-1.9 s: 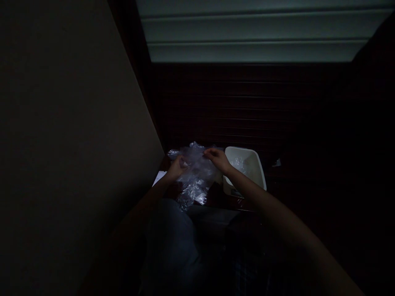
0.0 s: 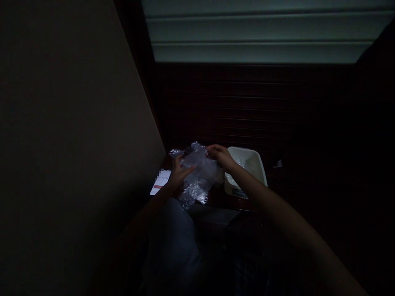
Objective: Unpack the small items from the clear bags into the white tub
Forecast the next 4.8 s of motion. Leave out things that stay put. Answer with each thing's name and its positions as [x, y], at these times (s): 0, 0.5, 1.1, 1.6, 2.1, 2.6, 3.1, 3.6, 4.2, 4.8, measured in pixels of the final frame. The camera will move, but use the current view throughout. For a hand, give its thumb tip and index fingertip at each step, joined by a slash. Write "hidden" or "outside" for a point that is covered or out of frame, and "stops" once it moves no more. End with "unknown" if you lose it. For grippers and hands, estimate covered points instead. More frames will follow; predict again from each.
clear thin plastic glove: [200, 166] [201, 160] [201, 159] [201, 161] [201, 170] [200, 172] [200, 174] [200, 171] [201, 171] [198, 168]
left hand: [194, 168]/[187, 158] [192, 160]/[193, 160] [190, 162]/[191, 163] [190, 164]/[189, 163] [188, 166]/[190, 164] [187, 167]/[189, 165] [186, 164]/[188, 162] [190, 164]/[188, 157] [193, 170]/[193, 168] [187, 164]/[188, 163]
right hand: [208, 149]/[207, 149] [212, 149]/[212, 150] [209, 159]/[209, 160] [210, 166]/[210, 163] [213, 163]/[212, 164] [215, 167]/[212, 166] [214, 168]/[212, 168] [211, 167]/[211, 161] [214, 161]/[215, 159] [210, 166]/[212, 156]

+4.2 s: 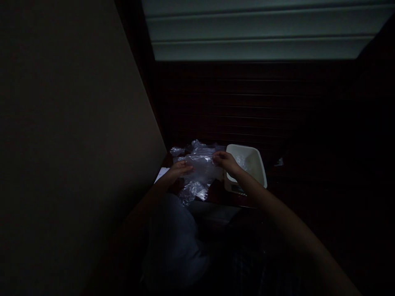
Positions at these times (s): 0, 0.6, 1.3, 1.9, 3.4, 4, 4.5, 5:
left hand: [193, 166]/[192, 165] [187, 160]/[187, 159] [186, 160]/[186, 157] [185, 159]/[187, 157] [190, 162]/[188, 159] [188, 162]/[187, 161] [186, 165]/[186, 165] [198, 171]/[197, 169]
right hand: [213, 157]/[214, 156] [209, 162]/[211, 153] [212, 159]/[219, 152] [210, 161]/[208, 159] [210, 160]/[209, 161] [208, 162]/[208, 162] [211, 161]/[212, 160] [206, 163]/[206, 157]

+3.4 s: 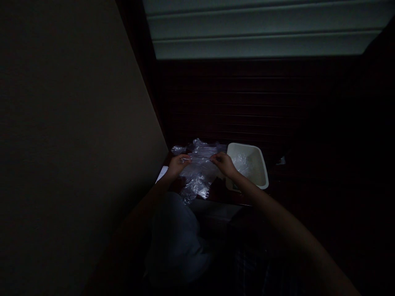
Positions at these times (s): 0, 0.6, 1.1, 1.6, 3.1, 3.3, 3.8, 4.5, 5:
left hand: [192, 161]/[190, 158] [190, 161]/[189, 160] [188, 164]/[188, 164] [200, 170]/[199, 168] [194, 165]/[195, 164] [193, 164]/[196, 163] [198, 167]/[196, 160] [196, 167]/[195, 165] [197, 168]/[196, 167]
right hand: [212, 159]/[210, 160] [210, 161]/[210, 161] [213, 160]/[213, 159] [207, 162]/[207, 156] [208, 165]/[205, 166] [208, 166]/[203, 166] [203, 167]/[203, 163] [207, 163]/[207, 163] [207, 163]/[208, 166]

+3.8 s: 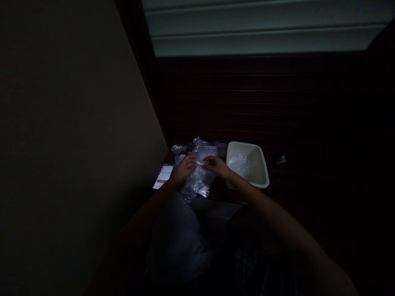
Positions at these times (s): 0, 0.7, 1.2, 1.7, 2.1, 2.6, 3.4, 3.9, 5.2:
clear thin plastic glove: [199, 169] [200, 166] [201, 168] [208, 165] [240, 156] [240, 159] stops
left hand: [197, 166]/[196, 159] [196, 166]/[195, 164] [197, 167]/[196, 166] [202, 165]/[201, 164] [202, 164]/[202, 163] [199, 165]/[200, 164] [198, 167]/[199, 167] [197, 167]/[198, 166] [194, 166]/[195, 165]
right hand: [203, 166]/[203, 162] [207, 161]/[207, 162] [207, 162]/[208, 164] [212, 158]/[215, 163] [244, 144]/[244, 146] [234, 169]/[233, 165] [238, 164]/[234, 162] [222, 154]/[217, 150] [206, 160]/[207, 162]

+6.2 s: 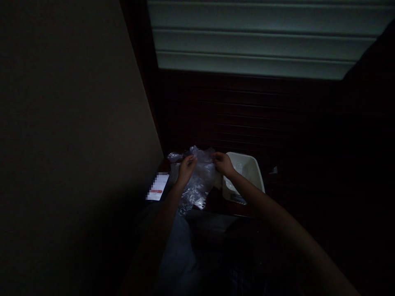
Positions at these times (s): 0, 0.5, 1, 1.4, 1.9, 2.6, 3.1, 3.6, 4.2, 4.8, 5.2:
clear thin plastic glove: [204, 169] [203, 172] [200, 175] [201, 179] [199, 177] [201, 177] [203, 174] [204, 173] [199, 176] stops
left hand: [196, 160]/[195, 157] [196, 169]/[196, 169] [188, 181]/[189, 178] [201, 170]/[199, 166] [195, 165]/[196, 168] [190, 167]/[191, 168] [190, 176]/[191, 174] [192, 177]/[191, 175] [190, 169]/[190, 169] [188, 170]/[187, 173] [184, 167]/[184, 178]
right hand: [214, 160]/[209, 157] [210, 160]/[208, 163] [212, 157]/[210, 160] [205, 161]/[204, 165] [201, 172]/[205, 160] [214, 161]/[214, 163] [217, 159]/[217, 161] [221, 159]/[220, 160] [209, 170]/[211, 165] [212, 168]/[212, 169] [213, 168]/[211, 169]

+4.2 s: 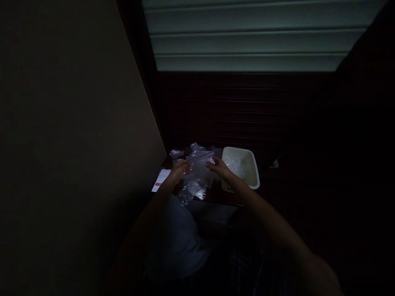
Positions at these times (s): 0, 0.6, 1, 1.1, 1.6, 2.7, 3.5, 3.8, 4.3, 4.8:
left hand: [189, 163]/[189, 163] [188, 164]/[187, 167] stops

